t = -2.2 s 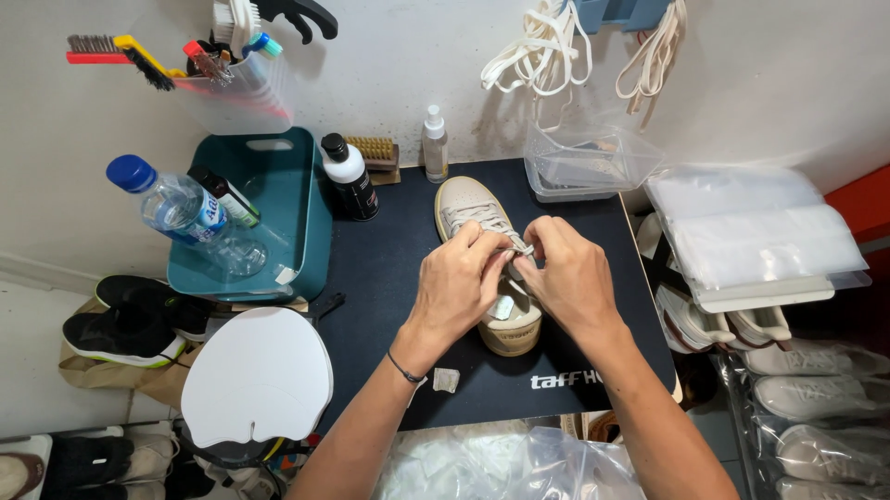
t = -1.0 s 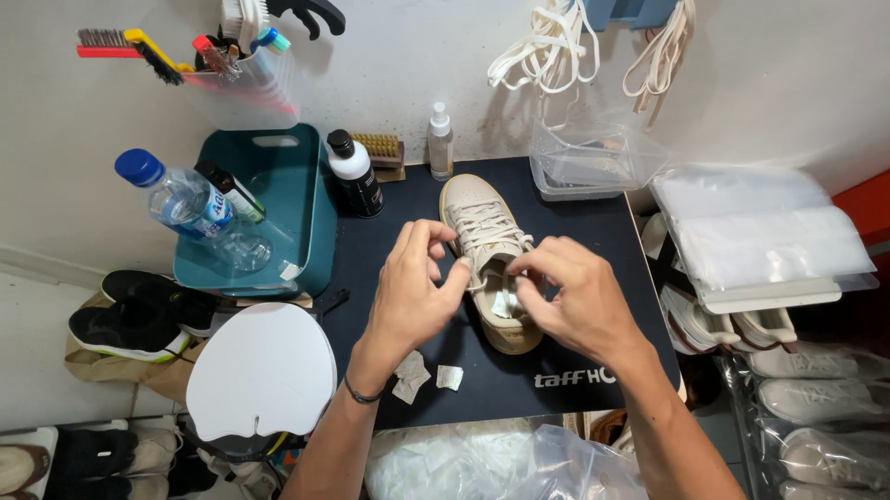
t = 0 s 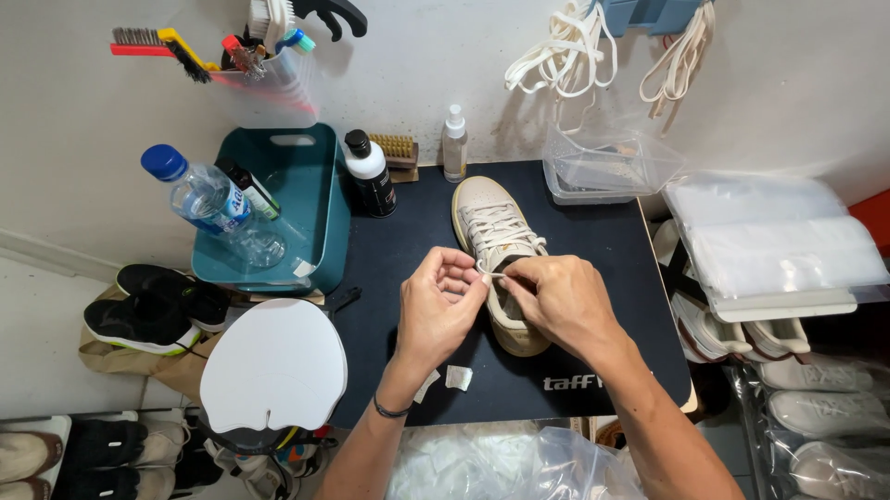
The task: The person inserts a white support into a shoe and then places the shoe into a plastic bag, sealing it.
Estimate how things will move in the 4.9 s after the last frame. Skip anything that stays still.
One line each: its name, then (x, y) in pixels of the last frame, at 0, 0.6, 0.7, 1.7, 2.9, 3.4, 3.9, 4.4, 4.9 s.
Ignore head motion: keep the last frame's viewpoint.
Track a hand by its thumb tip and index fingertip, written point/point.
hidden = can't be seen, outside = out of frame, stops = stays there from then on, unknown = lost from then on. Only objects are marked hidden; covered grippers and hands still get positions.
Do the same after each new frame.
beige sneaker: (502, 261) (501, 260) (501, 260) (506, 260) (505, 260) (508, 263) (518, 250) stops
left hand: (487, 282)/(473, 267) (488, 278)/(477, 262) (490, 278)/(477, 263) (484, 284)/(473, 246) (450, 299)/(463, 274) (455, 305)/(462, 278) (483, 292)/(491, 249) (474, 307)/(475, 257) (416, 364)/(423, 338)
right hand: (509, 284)/(506, 280) (507, 268)/(492, 259) (514, 261)/(498, 261) (511, 310)/(515, 321) (489, 356)/(507, 301) (514, 347)/(540, 299) (498, 328)/(539, 301) (533, 339)/(562, 264) (563, 384)/(543, 381)

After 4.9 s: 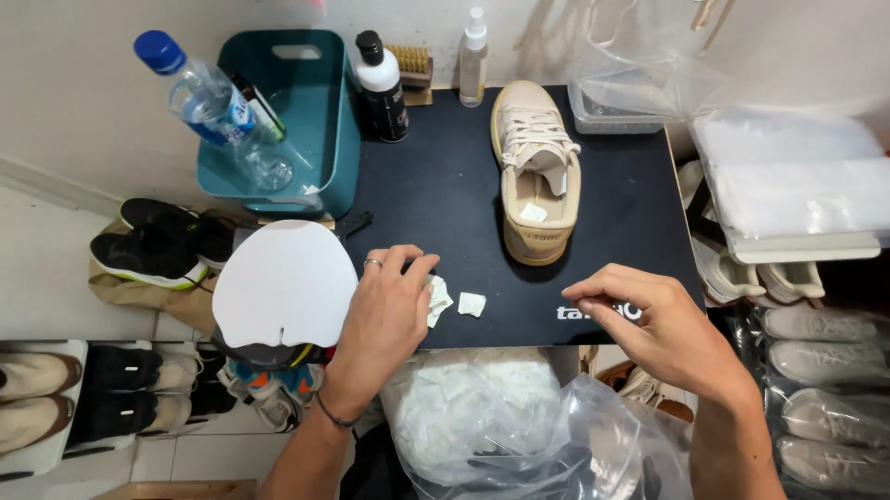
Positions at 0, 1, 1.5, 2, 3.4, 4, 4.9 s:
clear zip bag of silica gel packets: (521, 428) (521, 428) (521, 428) (521, 428) (502, 380) (526, 330) (508, 290)
small white silica gel packet: (471, 304) (459, 296) (439, 295) (444, 283) (465, 294) stops
small white silica gel packet: (438, 294) (418, 276) (410, 273) (409, 270) (427, 289) stops
left hand: (430, 285)/(438, 259) (423, 273)/(420, 274) (408, 270)/(405, 273) (406, 268)/(405, 270) (414, 389)/(452, 363) (292, 385)/(383, 363) (389, 313)/(402, 330)
right hand: (584, 300)/(563, 299) (462, 306)/(462, 294) (436, 305)/(435, 293) (455, 292)/(449, 284) (682, 426)/(577, 331) (756, 401)/(695, 401) (688, 305)/(621, 316)

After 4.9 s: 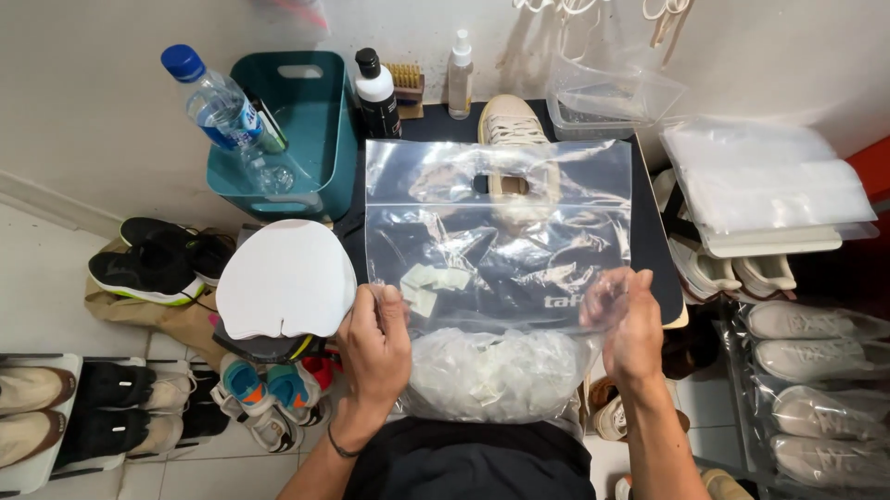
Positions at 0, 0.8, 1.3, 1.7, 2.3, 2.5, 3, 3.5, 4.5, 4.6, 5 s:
left hand: (386, 288)/(398, 306) (399, 257)/(407, 272) (399, 196)/(404, 201) (397, 199)/(401, 207) (397, 198)/(403, 207) (396, 198)/(402, 207) (392, 199)/(400, 205) (574, 216)/(576, 129) (607, 214)/(581, 212) (606, 213)/(581, 212) (587, 213)/(563, 209)
right hand: (656, 273)/(599, 291) (611, 264)/(598, 270) (658, 209)/(651, 224) (661, 219)/(653, 234) (628, 224)/(623, 233) (619, 222)/(616, 229) (603, 220)/(604, 227) (602, 227)/(609, 228) (595, 217)/(595, 215) stops

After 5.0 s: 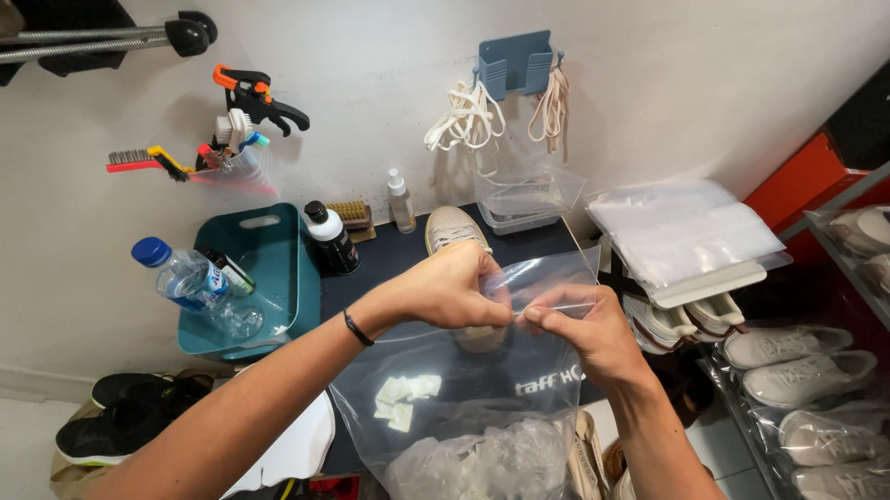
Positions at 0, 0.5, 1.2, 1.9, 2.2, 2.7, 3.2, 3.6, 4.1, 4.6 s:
clear zip bag of silica gel packets: (466, 385) (458, 389) (445, 399) (445, 403) (442, 406) (438, 411) (440, 415) (443, 413) (451, 408) (463, 412)
left hand: (512, 319)/(495, 316) (486, 324)/(477, 324) (449, 331)/(437, 333) (424, 343)/(408, 341) (408, 348)/(393, 348) (378, 353)/(366, 353) (350, 354)/(350, 363) (340, 352)/(336, 363) (332, 355)/(332, 359) (340, 339)/(349, 345)
right hand: (523, 314)/(527, 314) (518, 317)/(523, 318) (511, 320)/(515, 319) (517, 325)/(521, 323) (515, 328)/(519, 325) (524, 322)/(527, 321) (540, 320)/(539, 319) (544, 320)/(544, 323) (550, 319)/(551, 322) (567, 316)/(566, 329)

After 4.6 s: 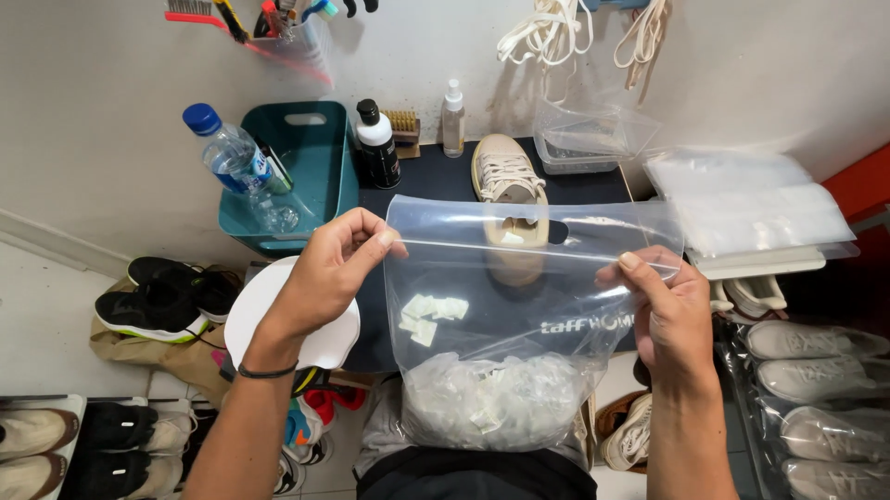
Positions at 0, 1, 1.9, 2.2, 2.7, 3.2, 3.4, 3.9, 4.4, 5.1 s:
clear zip bag of silica gel packets: (510, 322) (509, 355) (510, 468) (513, 440) (555, 379) (555, 379) hidden hidden hidden hidden
stack of translucent plastic bags: (751, 208) (751, 208) (751, 208) (751, 208) (751, 208) (751, 208) (751, 208) (772, 192) (774, 206) (765, 215)
left hand: (389, 234)/(395, 244) (415, 337)/(417, 354) (475, 458)/(451, 420) (467, 399)/(457, 384) (604, 292)/(579, 296) (701, 242)/(707, 218) (739, 245)/(740, 197) (752, 207)/(736, 214) (781, 186)/(729, 209) (729, 213)/(716, 200)
right hand: (625, 253)/(620, 266) (596, 336)/(607, 290) (558, 442)/(554, 412) (563, 380)/(553, 375) (696, 230)/(676, 244) (739, 232)/(750, 223) (758, 243)/(782, 233) (801, 207)/(817, 213) (788, 238)/(802, 236) (774, 229)/(797, 246)

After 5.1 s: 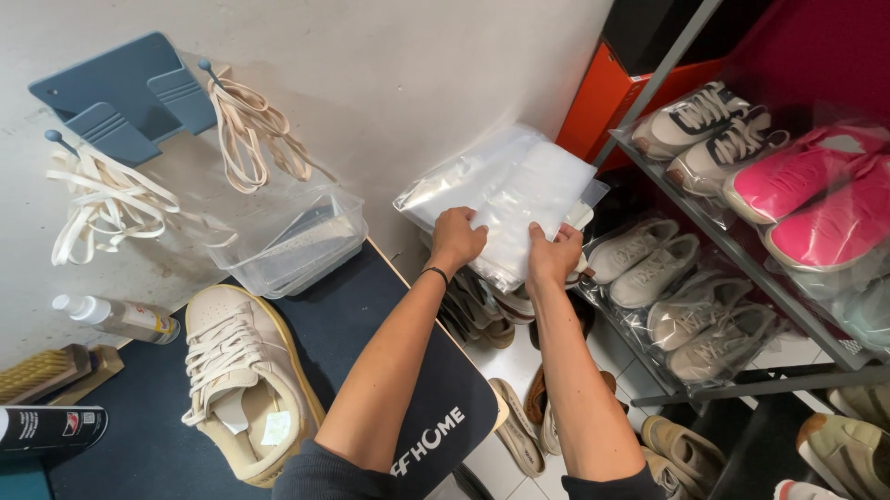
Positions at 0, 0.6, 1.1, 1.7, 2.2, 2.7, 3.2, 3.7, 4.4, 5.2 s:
empty clear plastic bag: hidden hidden hidden hidden hidden (493, 169) (483, 152) (489, 145) (479, 117) (454, 79)
left hand: (487, 231)/(474, 219) (460, 204)/(468, 211) (471, 206)/(466, 209) (515, 271)/(500, 210) (492, 207)/(479, 211) (474, 194)/(475, 199) (467, 193)/(490, 200) (471, 172)/(485, 177) (451, 151)/(465, 139) (424, 102)/(458, 83)
right hand: (530, 225)/(557, 227) (546, 224)/(549, 234) (543, 225)/(547, 232) (530, 219)/(533, 217) (538, 203)/(525, 204) (514, 214)/(546, 224) (516, 227)/(556, 235) (508, 213)/(541, 212) (508, 210)/(515, 212) (510, 207)/(524, 212)

